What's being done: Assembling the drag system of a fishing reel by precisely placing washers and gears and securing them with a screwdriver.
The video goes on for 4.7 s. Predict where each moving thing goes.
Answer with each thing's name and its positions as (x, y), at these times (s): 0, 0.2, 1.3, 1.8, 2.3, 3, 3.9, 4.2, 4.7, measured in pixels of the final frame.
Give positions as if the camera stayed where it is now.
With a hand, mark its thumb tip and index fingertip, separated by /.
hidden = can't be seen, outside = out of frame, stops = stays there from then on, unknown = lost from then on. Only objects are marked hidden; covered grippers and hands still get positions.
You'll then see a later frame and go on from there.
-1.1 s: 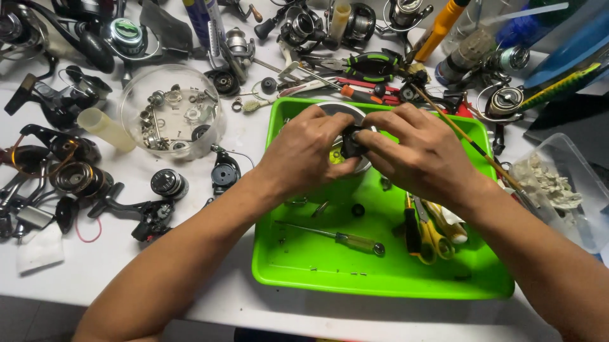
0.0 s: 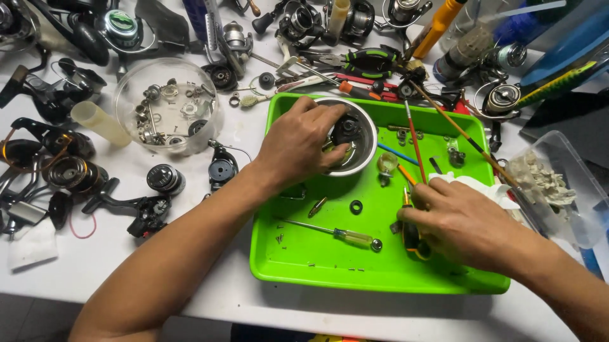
black reel body housing: (346, 130) (347, 130) (341, 141) (342, 113) (371, 152) (403, 196) (399, 207) stops
black and orange screwdriver: (410, 230) (405, 233) (359, 126) (409, 168) (391, 236) stops
small metal reel part: hidden hidden hidden hidden (384, 146) hidden hidden hidden (330, 134)
left hand: (348, 148)/(343, 105) (349, 148)/(344, 106) (352, 152)/(332, 125) (353, 132)/(338, 98) (377, 155)/(378, 164) (349, 139)/(345, 125) (330, 138)/(321, 136) (329, 136)/(320, 140) (322, 136)/(317, 135)
right hand: (429, 229)/(403, 216) (417, 228)/(406, 223) (350, 136)/(348, 115) (401, 193)/(402, 176) (394, 217)/(404, 195) (411, 199)/(418, 188) (346, 146)/(356, 144) (349, 149)/(356, 145) (341, 142)/(344, 138)

